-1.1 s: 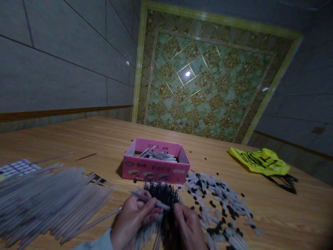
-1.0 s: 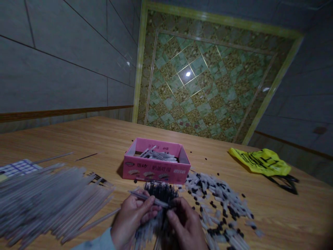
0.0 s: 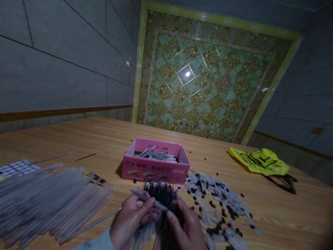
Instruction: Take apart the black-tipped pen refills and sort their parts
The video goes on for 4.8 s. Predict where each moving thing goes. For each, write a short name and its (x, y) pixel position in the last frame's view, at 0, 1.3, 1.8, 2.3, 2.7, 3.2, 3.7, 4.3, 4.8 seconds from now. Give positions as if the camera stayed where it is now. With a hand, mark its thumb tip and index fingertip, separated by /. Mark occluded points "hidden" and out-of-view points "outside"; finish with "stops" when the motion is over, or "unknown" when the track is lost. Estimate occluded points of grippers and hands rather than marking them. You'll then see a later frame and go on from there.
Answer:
translucent pen barrel: (150, 200) (148, 197) (151, 202) (160, 203) (163, 206) (164, 206) (161, 209) (162, 205) (172, 187)
small translucent pen cap: hidden hidden hidden (180, 195) (180, 200) (179, 202) (176, 207) (175, 203) hidden
left hand: (157, 199)/(150, 199) (155, 192)/(154, 200) (159, 197)/(158, 201) (158, 205)/(163, 204) (157, 209)/(164, 207) (157, 208)/(161, 211) (156, 212)/(159, 225) (157, 207)/(162, 204) (100, 217)/(110, 208)
right hand: (169, 213)/(169, 218) (199, 209)/(200, 215) (199, 210)/(200, 215) (182, 198)/(181, 196) (181, 201)/(180, 196) (180, 202)/(178, 200) (176, 206)/(173, 208) (178, 200)/(178, 204) (188, 192)/(187, 190)

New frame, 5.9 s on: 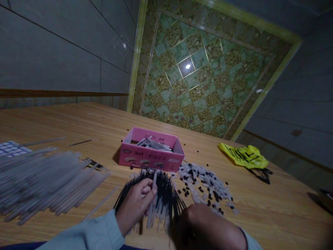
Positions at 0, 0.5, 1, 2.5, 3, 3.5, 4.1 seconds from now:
translucent pen barrel: (153, 187) (148, 187) (146, 186) (141, 181) (144, 183) (153, 187) (145, 178)
left hand: (158, 189)/(156, 192) (152, 179)/(151, 185) (151, 177)/(149, 181) (140, 176)/(141, 176) (142, 178)/(142, 178) (152, 182)/(151, 183) (141, 178)/(142, 175)
right hand: (188, 241)/(183, 245) (174, 205)/(173, 200) (174, 183)/(171, 178) unknown

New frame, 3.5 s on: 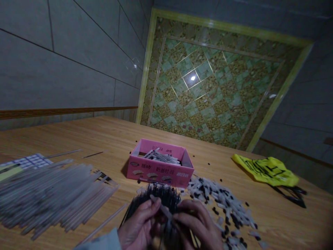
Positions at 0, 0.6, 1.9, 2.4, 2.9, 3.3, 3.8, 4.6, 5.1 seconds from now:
translucent pen barrel: (160, 206) (152, 194) (156, 198) (155, 198) (156, 200) stops
left hand: (159, 199)/(158, 201) (148, 194)/(149, 191) (153, 196)/(154, 195) (154, 196)/(154, 195) (158, 197)/(157, 198) (158, 197)/(157, 199) (159, 196)/(156, 199) (162, 198)/(154, 197) (159, 197)/(152, 196)

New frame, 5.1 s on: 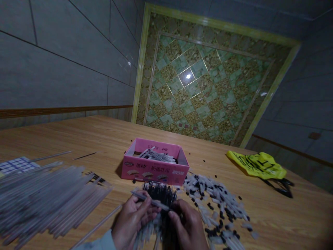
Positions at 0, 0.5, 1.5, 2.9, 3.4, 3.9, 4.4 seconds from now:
translucent pen barrel: (151, 201) (151, 203) (149, 200) (142, 199) (158, 201) (166, 211) (167, 217)
small translucent pen cap: hidden hidden hidden hidden (187, 197) (180, 199) (180, 208)
left hand: (154, 197)/(147, 196) (155, 198)/(148, 197) (154, 196)/(147, 195) (145, 191)/(147, 189) (159, 202)/(162, 206) (166, 214)/(167, 227) (168, 221)/(162, 239)
right hand: (172, 212)/(171, 216) (172, 203)/(170, 224) (171, 214)/(171, 212) (160, 229)/(155, 214) (184, 197)/(182, 191) (181, 197)/(180, 195) (178, 209)/(180, 208)

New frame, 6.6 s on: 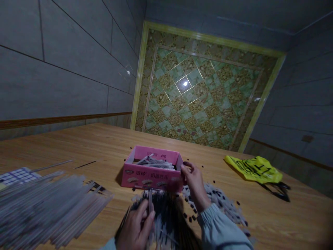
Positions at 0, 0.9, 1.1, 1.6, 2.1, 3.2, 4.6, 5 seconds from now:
translucent pen barrel: (151, 207) (153, 213) (154, 209) (143, 201) (137, 200) (149, 210) (145, 209) (145, 210)
black pen refill: hidden hidden hidden hidden (157, 228) (164, 226) hidden hidden
left hand: (153, 214)/(154, 215) (153, 222)/(156, 221) (154, 221)/(157, 221) (147, 200)/(147, 200) (137, 195)/(137, 197) (153, 207)/(150, 209) (151, 207)/(147, 206) (152, 208)/(147, 207)
right hand: (180, 164)/(181, 163) (190, 213)/(189, 209) (189, 214)/(187, 210) (180, 236)/(182, 234) (163, 243)/(164, 239) (166, 226)/(168, 223) (164, 221)/(166, 216) (164, 221)/(166, 218)

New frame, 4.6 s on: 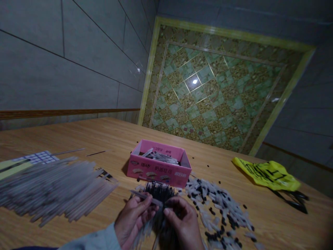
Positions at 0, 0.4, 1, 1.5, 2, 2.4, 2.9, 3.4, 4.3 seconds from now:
translucent pen barrel: (148, 198) (148, 199) (148, 199) (148, 199) (147, 199) (147, 199) (148, 199) (148, 197) (159, 197)
left hand: (154, 197)/(150, 196) (155, 198)/(150, 197) (155, 197)/(149, 197) (156, 199)/(149, 199) (155, 198)/(149, 198) (157, 199)/(150, 199) (157, 199)/(150, 200) (153, 195)/(154, 196) (155, 200)/(159, 195)
right hand: (165, 211)/(168, 207) (166, 212)/(167, 209) (168, 211)/(166, 211) (167, 210)/(167, 209) (167, 208)/(166, 206) (166, 209)/(166, 214) (166, 207)/(167, 222) (186, 200)/(182, 196) (187, 202)/(183, 194)

